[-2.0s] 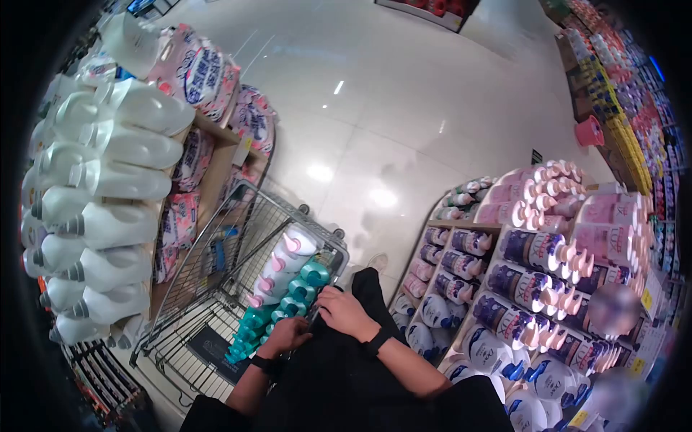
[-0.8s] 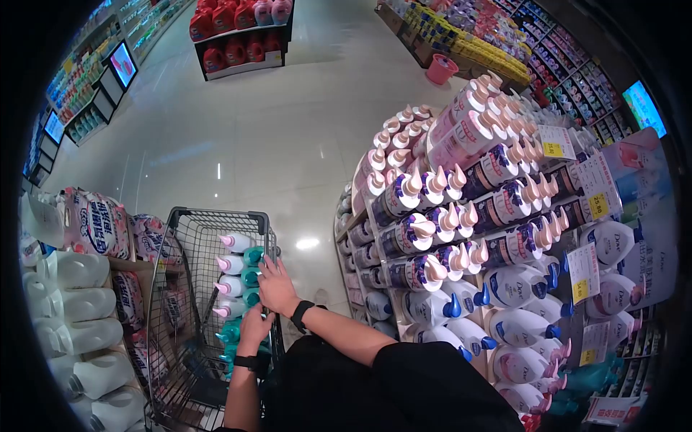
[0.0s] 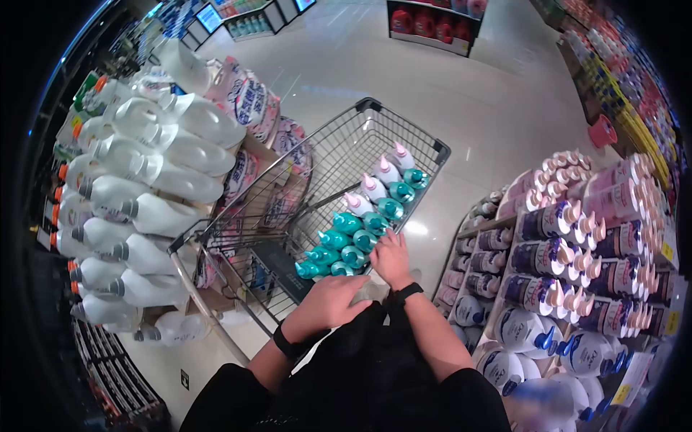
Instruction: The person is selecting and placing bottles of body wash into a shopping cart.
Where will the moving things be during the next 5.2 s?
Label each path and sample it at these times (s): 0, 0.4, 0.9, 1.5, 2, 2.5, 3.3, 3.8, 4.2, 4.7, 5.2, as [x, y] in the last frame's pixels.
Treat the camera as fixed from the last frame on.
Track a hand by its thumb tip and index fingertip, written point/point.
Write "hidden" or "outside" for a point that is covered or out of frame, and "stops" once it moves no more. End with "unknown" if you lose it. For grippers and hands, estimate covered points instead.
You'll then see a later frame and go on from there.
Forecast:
metal shopping cart: [324, 211] [310, 231] [324, 207] [353, 193] [320, 248] [307, 262] [362, 195] [371, 152] [403, 129] [428, 107] [443, 91]
left hand: [362, 304]/[359, 277] [334, 341]/[319, 320] [332, 322]/[320, 314] [352, 273]/[346, 257] [256, 370]/[254, 353] [264, 349]/[260, 352] [315, 296]/[311, 298] [316, 225]/[308, 229] [341, 200]/[332, 205] [351, 163]/[343, 166] [352, 125]/[344, 129]
right hand: [366, 252]/[370, 251] [381, 248]/[385, 243] [377, 247]/[376, 237] [399, 280]/[399, 278] [345, 318]/[349, 316] [348, 310]/[352, 307] [326, 326]/[344, 317] [381, 277]/[398, 283] [430, 253]/[431, 262] [434, 218]/[434, 225] [424, 184]/[424, 193]

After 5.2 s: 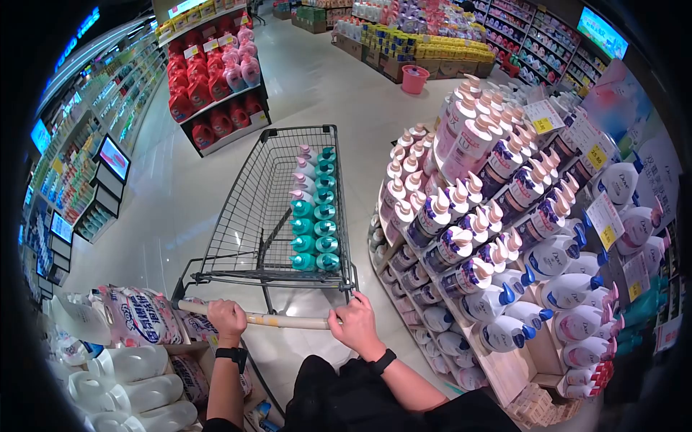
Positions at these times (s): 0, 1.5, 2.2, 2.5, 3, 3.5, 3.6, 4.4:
metal shopping cart: [281, 214] [281, 124] [309, 96] [316, 94] [310, 88] [294, 115] [291, 112] [311, 74]
left hand: [237, 303]/[235, 310] [255, 200]/[251, 207] [275, 174]/[268, 183] [281, 175]/[274, 184] [262, 181]/[261, 174] [241, 166]/[249, 153] [242, 167]/[252, 151] [299, 146]/[304, 142]
right hand: [331, 310]/[337, 315] [334, 212]/[336, 219] [357, 168]/[358, 171] [369, 164]/[365, 156] [378, 144]/[379, 136] [387, 118]/[400, 126] [377, 120]/[390, 131] [339, 129]/[350, 129]

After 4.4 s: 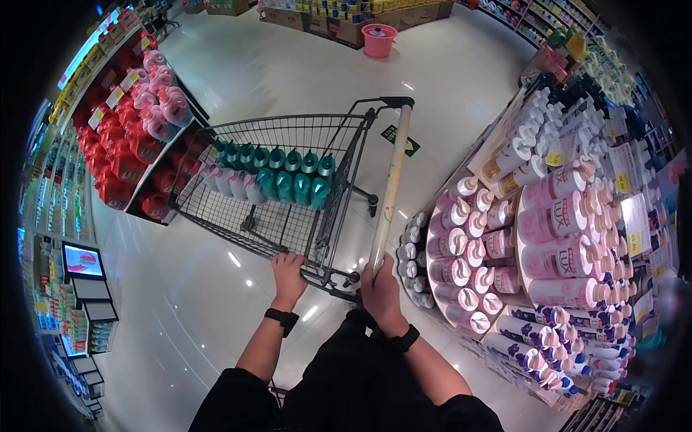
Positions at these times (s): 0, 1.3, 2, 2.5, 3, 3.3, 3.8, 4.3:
metal shopping cart: [283, 189] [345, 174] [358, 165] [387, 179] [384, 180] stops
pink LUX body wash pump bottle: [469, 319] [469, 319] [469, 319] [469, 319] [494, 344] [489, 351] [484, 356] [539, 363]
left hand: [300, 268]/[305, 262] [330, 252]/[323, 233] [359, 228]/[348, 228] [400, 234]/[388, 237] [403, 237]/[392, 238] [402, 238]/[396, 234] [451, 256]/[454, 245] [506, 361]/[524, 336]
right hand: [365, 266]/[380, 254] [476, 195]/[489, 187] [424, 298]/[429, 299] [486, 349]/[497, 349] [484, 345]/[504, 342] [480, 349]/[498, 350] [477, 356]/[491, 359] [565, 364]/[575, 353]

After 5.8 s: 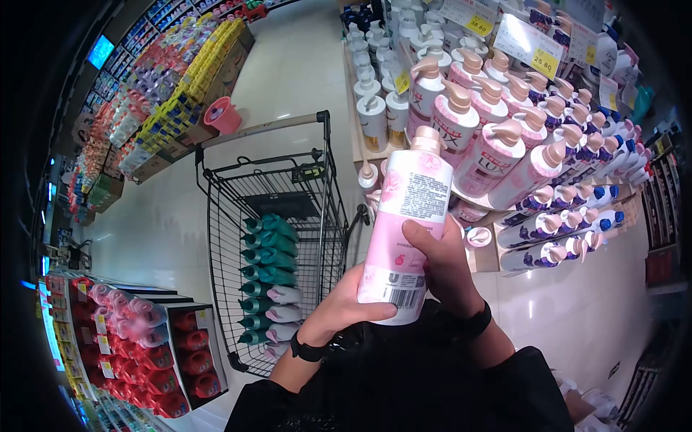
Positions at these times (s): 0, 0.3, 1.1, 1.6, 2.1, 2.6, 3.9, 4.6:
pink LUX body wash pump bottle: [405, 232] [394, 240] [386, 246] [360, 264] [363, 290] [317, 335] [317, 347] [336, 366]
left hand: [395, 309]/[406, 263] [367, 314]/[386, 265] [337, 320]/[366, 271] [323, 335]/[336, 289] [330, 375]/[335, 328] [302, 388]/[290, 351] [319, 360]/[290, 352] [329, 394]/[326, 399]
right hand: [408, 223]/[400, 207] [418, 228]/[404, 212] [384, 244]/[376, 209] [373, 210]/[364, 180] [284, 284]/[286, 262] [238, 359]/[232, 346] [292, 361]/[298, 344] [326, 374]/[329, 363]

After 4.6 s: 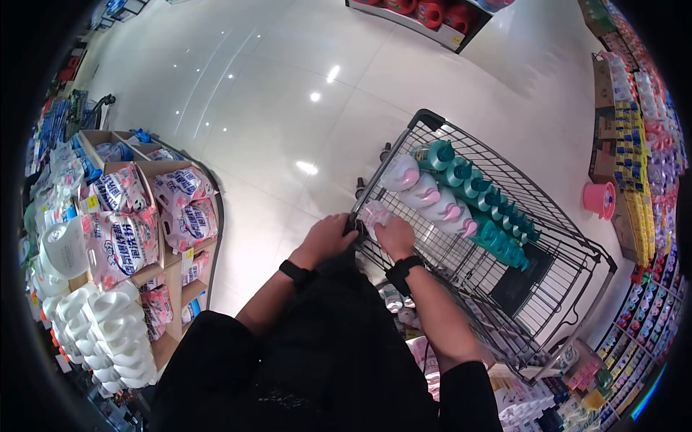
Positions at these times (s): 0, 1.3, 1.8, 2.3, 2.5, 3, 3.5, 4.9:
pink LUX body wash pump bottle: [374, 218] hidden [394, 198] stops
pink LUX body wash pump bottle: [444, 400] [444, 400] [444, 400] [440, 403] [437, 406] outside [576, 427] outside
left hand: [355, 225]/[344, 207] [412, 192]/[408, 184] [476, 324]/[474, 316] [472, 346]/[478, 338] [464, 360]/[473, 353] [436, 416]/[454, 426] [539, 409]/[543, 392] [504, 420]/[487, 418]
right hand: [378, 219]/[389, 228] [430, 215]/[422, 225] [445, 360]/[438, 364] [425, 382]/[430, 390] [426, 384]/[424, 390] outside [516, 424]/[520, 409] outside/[470, 401]

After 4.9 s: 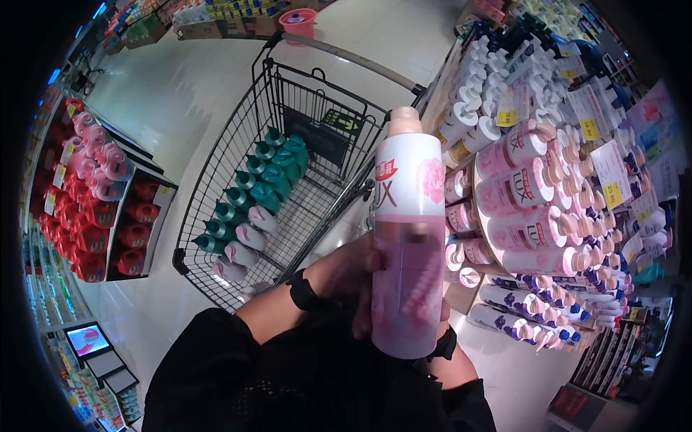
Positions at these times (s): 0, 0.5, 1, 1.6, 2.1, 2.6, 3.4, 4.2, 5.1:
pink LUX body wash pump bottle: [408, 240] [383, 235] [390, 240] [291, 264] [293, 275] [236, 298] [261, 290] [253, 287] hidden
left hand: [383, 239]/[421, 242] [379, 198]/[400, 194] [363, 182]/[402, 185] [316, 249]/[352, 208] [354, 278]/[322, 219] [287, 289]/[259, 260] [233, 316]/[216, 316] [252, 293]/[244, 287] [363, 236]/[363, 232]
right hand: [443, 315]/[371, 280] [371, 302]/[390, 258] [379, 311]/[393, 253] [350, 313]/[335, 265] [385, 260]/[389, 232] [266, 280]/[279, 262] [272, 278]/[284, 270] [271, 286]/[284, 272] [424, 255]/[440, 248]

